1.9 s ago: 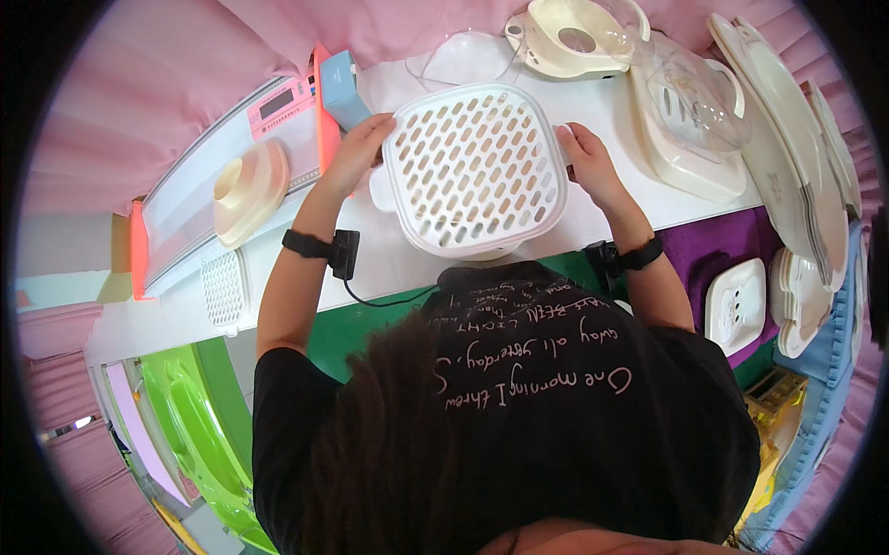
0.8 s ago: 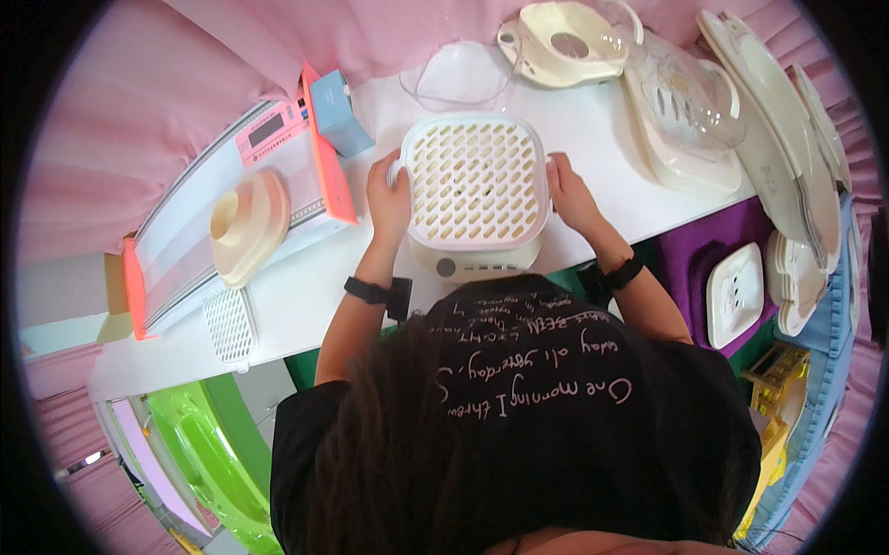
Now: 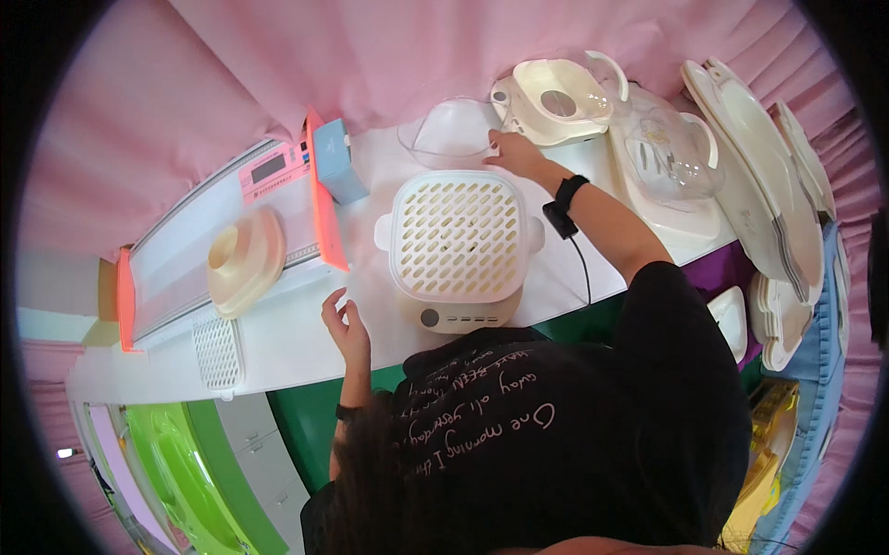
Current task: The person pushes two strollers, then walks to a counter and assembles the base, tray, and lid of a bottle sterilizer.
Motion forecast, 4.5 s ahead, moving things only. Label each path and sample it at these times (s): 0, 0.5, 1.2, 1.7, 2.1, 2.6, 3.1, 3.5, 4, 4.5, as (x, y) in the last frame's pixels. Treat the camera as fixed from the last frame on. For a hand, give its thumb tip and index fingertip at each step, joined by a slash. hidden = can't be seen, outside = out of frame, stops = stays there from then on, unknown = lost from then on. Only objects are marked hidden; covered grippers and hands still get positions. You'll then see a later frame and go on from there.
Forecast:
clear sterilizer chamber: (451, 128) (485, 120) (461, 229) stops
left hand: (350, 304)/(344, 292) (348, 285)/(347, 272) (388, 242)/(387, 216) (387, 244)/(386, 212) (385, 246)/(386, 213) (386, 248)/(388, 217) (382, 248)/(383, 218) (384, 245)/(383, 219) (383, 279)/(367, 245) (362, 325)/(341, 298)
right hand: (485, 164)/(491, 147) (543, 183)/(554, 167) (533, 288)/(539, 270) (529, 282)/(534, 264) (529, 283)/(533, 267) (529, 282)/(534, 263) (526, 286)/(525, 260) (527, 288)/(521, 239) (602, 103)/(614, 89) (603, 78)/(621, 81)

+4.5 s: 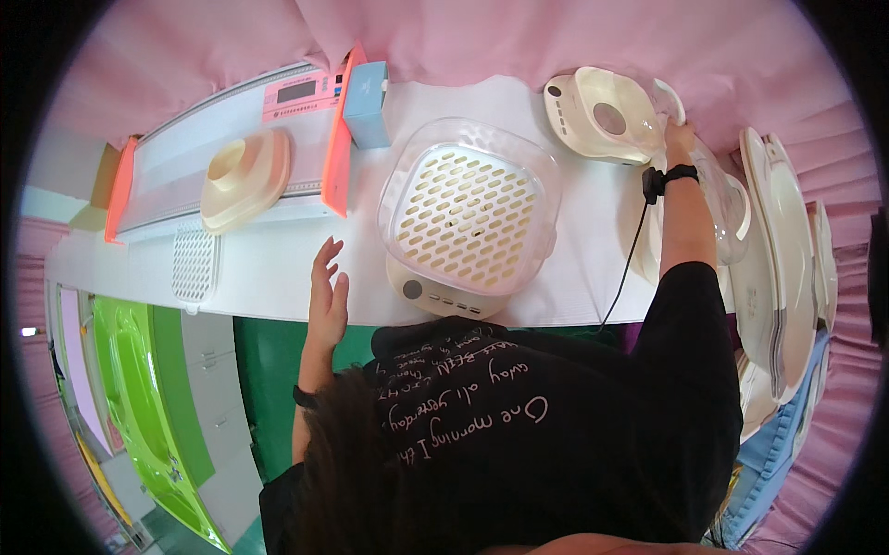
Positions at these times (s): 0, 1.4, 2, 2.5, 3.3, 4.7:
clear lid with cream handle: (656, 117) (468, 200) (463, 203) (462, 205) (663, 216) (596, 266)
left hand: (344, 274)/(331, 241) (381, 206)/(379, 168) (386, 215)/(392, 174) (386, 218)/(390, 176) (433, 280)/(440, 268) (364, 209)/(370, 204)
right hand: (668, 113)/(684, 123) (523, 189)/(533, 158) (527, 190)/(536, 158) (527, 190)/(536, 157) (709, 238)/(722, 221) (614, 278)/(629, 266)

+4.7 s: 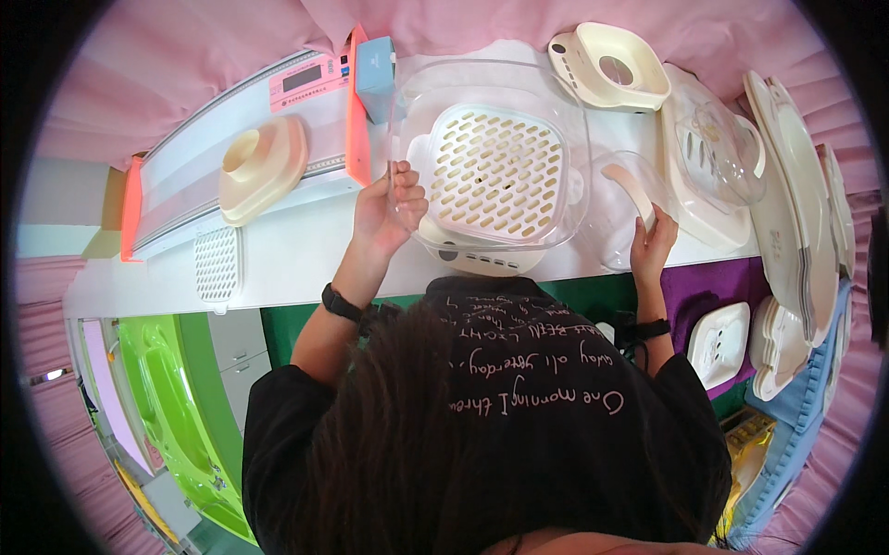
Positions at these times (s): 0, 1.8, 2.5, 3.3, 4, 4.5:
clear lid with cream handle: (622, 208) (602, 212) stops
left hand: (391, 174)/(397, 168) (421, 140)/(432, 133) (410, 139)/(424, 129) (412, 142)/(423, 136) (422, 151)/(419, 119) (428, 165)/(422, 124)
right hand: (641, 219)/(654, 205) (581, 141)/(587, 127) (571, 142)/(580, 127) (581, 136)/(572, 137) (583, 168)/(583, 145) (579, 167)/(584, 144)

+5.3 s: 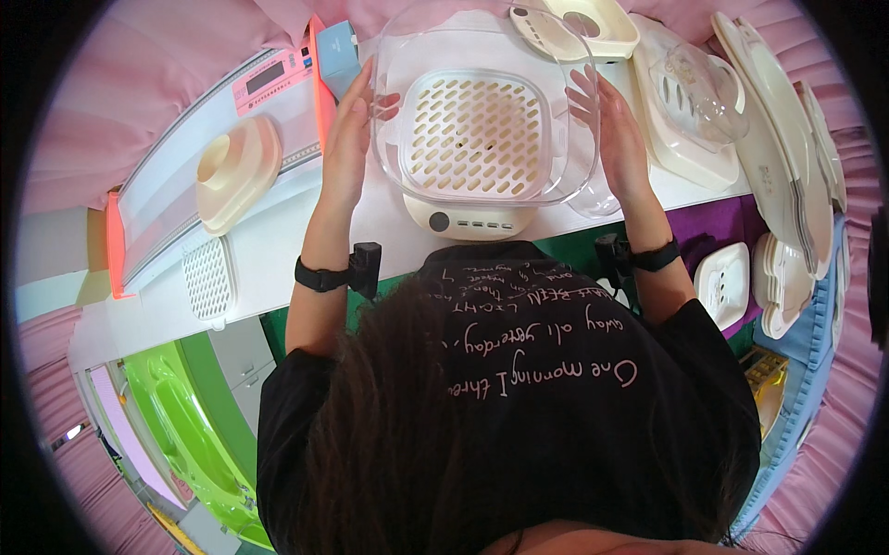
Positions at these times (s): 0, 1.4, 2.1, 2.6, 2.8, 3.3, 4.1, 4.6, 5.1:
clear sterilizer chamber: (483, 104) (475, 108) (478, 120) stops
clear lid with cream handle: (597, 166) (597, 166) (597, 166) (597, 166) (597, 166) (597, 166) (597, 166) (597, 166) (609, 145)
left hand: (358, 97)/(371, 64) (380, 122)/(387, 104) (398, 143)/(395, 123) (402, 136)/(392, 127) (396, 90)/(393, 88) (411, 63)/(435, 60) (408, 66)/(434, 63) (381, 69)/(394, 59) (401, 135)/(386, 101)
right hand: (613, 100)/(591, 73) (568, 107)/(570, 125) (566, 126)/(567, 137) (565, 126)/(566, 137) (561, 110)/(571, 130) (551, 76)/(528, 69) (546, 77)/(528, 74) (596, 108)/(594, 97) (636, 134)/(644, 126)

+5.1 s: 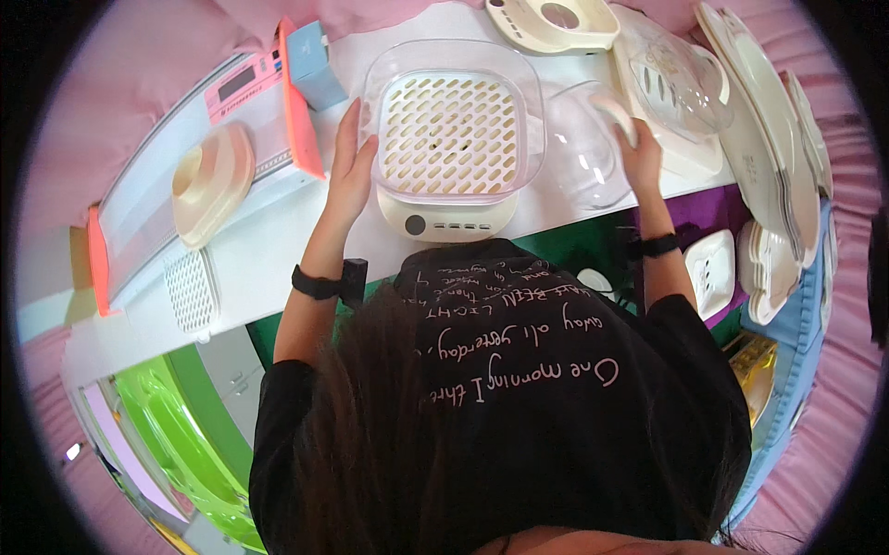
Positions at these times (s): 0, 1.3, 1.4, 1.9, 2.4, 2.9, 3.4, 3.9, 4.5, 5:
white perforated tray: (450, 137) (450, 137) (450, 137) (450, 137) (450, 137) (450, 137) (450, 137) (444, 140) (454, 178) (505, 284)
clear sterilizer chamber: (451, 122) (448, 128) (449, 128) (445, 130) (443, 132) (443, 131) (449, 122) (442, 126) (451, 164) (506, 284)
clear lid with cream handle: (589, 144) (386, 147) (394, 141) (410, 130) (423, 124) (434, 118) (455, 107) (438, 112) (438, 145) (506, 277)
cream sterilizer base: (447, 214) (447, 214) (447, 214) (447, 214) (447, 214) (447, 214) (447, 214) (447, 214) (470, 250) hidden
left hand: (373, 139)/(357, 103) (349, 133)/(365, 101) (349, 134)/(364, 100) (358, 144)/(358, 100) (413, 176)/(358, 104) (415, 181)/(358, 106) (367, 160)/(339, 108) (352, 150)/(367, 137) (366, 180)/(391, 165) (424, 268)/(446, 264)
right hand: (616, 128)/(626, 120) (435, 73)/(427, 32) (435, 69)/(427, 29) (444, 67)/(429, 24) (443, 69)/(426, 27) (436, 69)/(427, 29) (571, 59)/(569, 27) (534, 139)/(509, 142) (539, 166)/(512, 166) (576, 313)/(561, 300)

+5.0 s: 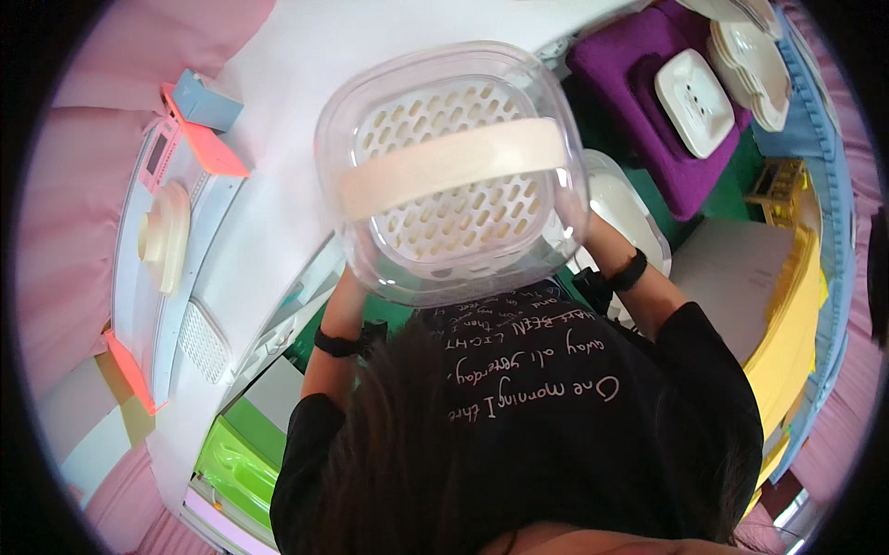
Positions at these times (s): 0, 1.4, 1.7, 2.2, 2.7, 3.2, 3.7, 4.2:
white perforated tray: (449, 173) (482, 194) (463, 156) (427, 135) (411, 143) (428, 140) (436, 123) (433, 125)
clear sterilizer chamber: (450, 173) (479, 189) (460, 155) (427, 136) (410, 141) (431, 136) (441, 119) (436, 119)
clear lid with cream handle: (451, 169) (466, 180) (444, 149) (413, 128) (401, 135) (428, 129) (440, 108) (437, 108)
cream sterilizer base: hidden (513, 231) (499, 199) (469, 168) (446, 164) (447, 163) (448, 157) (446, 156)
left hand: (363, 202)/(391, 191) (432, 211)/(442, 203) (417, 183)/(424, 171) (391, 164)/(395, 154) (375, 168)/(375, 157) (446, 234)/(435, 227) (445, 282)/(440, 273) (459, 277)/(453, 268)
right hand: (545, 165)/(526, 164) (530, 166)/(514, 171) (506, 134)/(489, 143) (466, 103)/(450, 117) (438, 101)/(426, 113) (463, 165)/(461, 176) (464, 157)/(463, 170) (460, 148)/(451, 151)

